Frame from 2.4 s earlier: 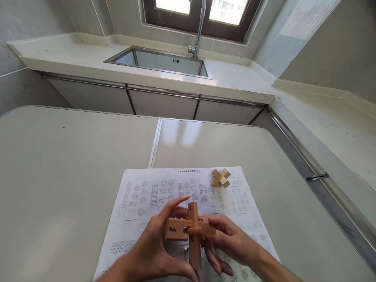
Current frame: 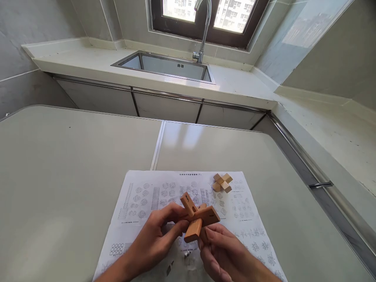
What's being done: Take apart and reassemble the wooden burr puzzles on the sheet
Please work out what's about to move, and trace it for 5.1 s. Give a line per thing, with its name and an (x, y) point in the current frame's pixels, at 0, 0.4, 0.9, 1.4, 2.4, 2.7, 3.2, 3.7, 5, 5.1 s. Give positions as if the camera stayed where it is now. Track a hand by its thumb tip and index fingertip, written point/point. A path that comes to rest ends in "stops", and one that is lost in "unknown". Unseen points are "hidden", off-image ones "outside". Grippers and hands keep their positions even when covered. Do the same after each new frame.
flat notched wooden slat marked 1: (204, 215) (201, 222) (165, 184) (153, 181) (145, 180) stops
flat slotted wooden slat marked 2: (196, 225) (203, 206) (210, 212) (206, 219) (201, 231) (208, 235) (211, 234) (210, 231) (209, 213) (208, 214)
flat notched wooden slat marked 3: (192, 208) (196, 200) (205, 205) (201, 213) (198, 225) (195, 225) (192, 222) (191, 220) (183, 201) (183, 202)
left hand: (189, 219)/(191, 226) (188, 223)/(191, 226) (158, 184)/(159, 186) (147, 179)/(150, 182) (165, 197)/(163, 199) (185, 216)/(188, 220) (181, 211)/(184, 215) (181, 210)/(184, 213) (177, 207)/(176, 202) (177, 209)/(177, 204)
right hand: (207, 228)/(199, 248) (207, 220)/(199, 228) (217, 213)/(203, 217) (221, 218)/(209, 224) (221, 232)/(202, 214) (213, 228)/(206, 218) (214, 223)/(209, 216) (214, 231)/(207, 212) (209, 211)/(210, 200) (210, 210)/(208, 198)

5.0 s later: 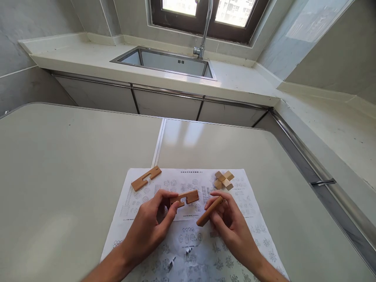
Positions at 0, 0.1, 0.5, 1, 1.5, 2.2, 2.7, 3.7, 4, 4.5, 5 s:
flat notched wooden slat marked 1: (146, 178) (146, 178) (146, 178) (146, 178) (146, 178) (146, 178) (146, 178) (146, 178) (139, 170) stops
flat slotted wooden slat marked 2: (210, 211) (209, 211) (206, 214) (204, 217) (203, 220) (203, 221) (194, 216) (158, 192) (148, 185) (146, 188) (146, 188)
flat notched wooden slat marked 3: (184, 198) (184, 199) (189, 205) (190, 206) (190, 204) (191, 204) (188, 204) (159, 173) (149, 173) (145, 178) (145, 178)
left hand: (178, 204)/(178, 200) (178, 206)/(178, 201) (181, 213)/(185, 208) (183, 214)/(185, 210) (183, 211)/(185, 205) (184, 212)/(184, 206) (192, 234)/(195, 209) (160, 194)/(173, 183) (152, 190)/(167, 178) (183, 224)/(188, 229) (184, 224)/(187, 229)
right hand: (211, 209)/(211, 197) (211, 207)/(210, 196) (210, 211)/(208, 197) (212, 214)/(205, 193) (209, 216)/(206, 189) (214, 214)/(205, 192) (207, 216)/(201, 198) (204, 220)/(197, 205) (204, 220)/(196, 207) (206, 221)/(197, 212) (206, 220)/(197, 212)

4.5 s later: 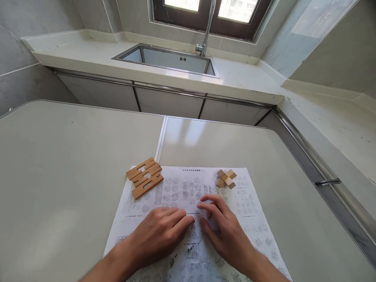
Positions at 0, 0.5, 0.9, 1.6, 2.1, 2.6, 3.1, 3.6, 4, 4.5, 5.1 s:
notched wooden block marked 1: (226, 179) (226, 179) (226, 179) (226, 179) (224, 181) (199, 221) (192, 240) (191, 238) (191, 232) (196, 239) (188, 220)
notched wooden block marked 2: (226, 179) (226, 179) (226, 179) (226, 179) (224, 181) (200, 217) (198, 237) (195, 232) (194, 223) (205, 235) (202, 215)
notched wooden block marked 3: (226, 179) (226, 179) (226, 179) (226, 179) (224, 181) (194, 217) (187, 230) (186, 227) (186, 221) (191, 227) (186, 211)
left hand: (185, 222)/(190, 226) (185, 221)/(188, 227) (185, 220)/(188, 226) (186, 221)/(189, 225) (185, 221)/(187, 227) (197, 243)/(188, 204) (197, 270)/(193, 222) (195, 266)/(187, 227) (200, 255)/(188, 227) (208, 260)/(191, 233) (197, 239)/(185, 208)
right hand: (208, 218)/(199, 210) (208, 217)/(199, 210) (208, 215)/(201, 206) (219, 200)/(227, 182) (225, 192)/(226, 186) (216, 223)/(211, 237) (201, 239)/(199, 229) (200, 233)/(197, 225) (197, 243)/(207, 217) (200, 243)/(203, 223) (204, 223)/(204, 198)

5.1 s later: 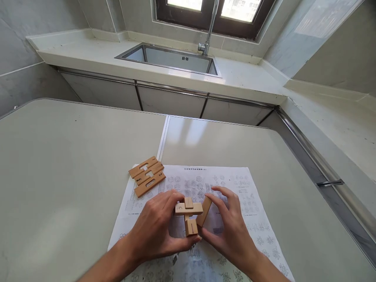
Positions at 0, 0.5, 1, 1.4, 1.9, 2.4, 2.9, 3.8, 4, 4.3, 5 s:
notched wooden block marked 1: (190, 218) (191, 216) (195, 228) (195, 228) (195, 232) (192, 213) (191, 212) (191, 212) (189, 212) (189, 212) hidden
notched wooden block marked 2: (204, 212) (204, 209) (203, 208) (203, 208) (203, 208) (203, 208) (203, 208) (203, 208) (200, 210) (196, 211) hidden
notched wooden block marked 3: (189, 208) (189, 207) (194, 218) (195, 225) (193, 228) (214, 203) (219, 213) (212, 214) (208, 211) (204, 214) (186, 219)
left hand: (199, 236)/(187, 205) (197, 234)/(188, 202) (200, 254)/(194, 214) (198, 249)/(194, 213) (197, 249)/(194, 218) (195, 228)/(190, 202) (190, 226)/(189, 201) (187, 226)/(189, 199) (189, 227)/(190, 196) (190, 227)/(192, 195) (181, 222)/(199, 206)
right hand: (205, 221)/(206, 197) (202, 220)/(206, 192) (208, 221)/(202, 215) (211, 228)/(204, 221) (214, 231)/(205, 221) (229, 198)/(220, 194) (221, 199)/(215, 202) (214, 203)/(211, 198) (212, 208)/(208, 201) (210, 212)/(204, 204) (205, 237)/(194, 216)

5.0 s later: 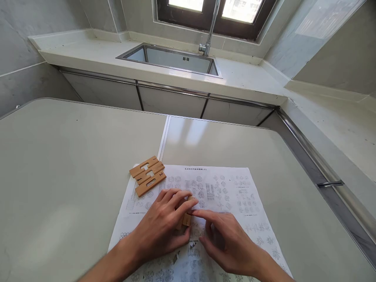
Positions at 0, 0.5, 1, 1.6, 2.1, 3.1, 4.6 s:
flat notched wooden slat marked 1: (144, 165) (144, 165) (144, 165) (144, 165) (144, 165) (144, 162) (136, 164)
flat slotted wooden slat marked 2: (150, 183) (150, 183) (150, 183) (150, 183) (150, 183) (148, 180) (140, 182)
flat notched wooden slat marked 3: (150, 172) (150, 172) (150, 172) (150, 172) (150, 172) (148, 169) (139, 171)
notched wooden block marked 3: (187, 219) hidden hidden (164, 196) stops
left hand: (182, 221)/(199, 206) (171, 203)/(187, 195) (174, 205)/(192, 204) (189, 228)/(187, 243) (176, 210)/(179, 222) (148, 177)/(130, 179) (137, 179)/(121, 179)
right hand: (206, 236)/(195, 215) (206, 233)/(194, 215) (205, 230)/(195, 217) (204, 228)/(194, 225) (205, 227)/(195, 227) stops

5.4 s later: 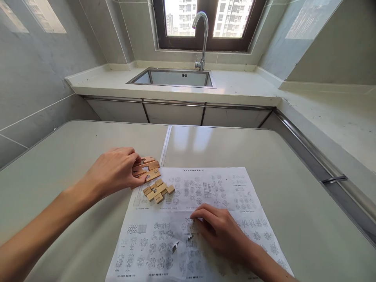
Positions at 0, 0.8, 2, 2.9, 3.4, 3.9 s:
flat notched wooden slat marked 1: (145, 161) (217, 183) (193, 184) (195, 185) (195, 186) (200, 190)
flat slotted wooden slat marked 2: (148, 177) (224, 195) (247, 237) (242, 227) (223, 186) (223, 178)
flat notched wooden slat marked 3: (146, 168) hidden (216, 200) stops
left hand: (146, 174)/(134, 172) (211, 204)/(210, 201) (195, 186)/(201, 196) (196, 188)/(202, 199) (196, 191)/(201, 200) (196, 194)/(193, 203)
right hand: (200, 221)/(191, 222) (219, 187)/(210, 179) (210, 195)/(223, 207) (218, 187)/(228, 203) (226, 177)/(223, 179) (229, 173)/(227, 173)

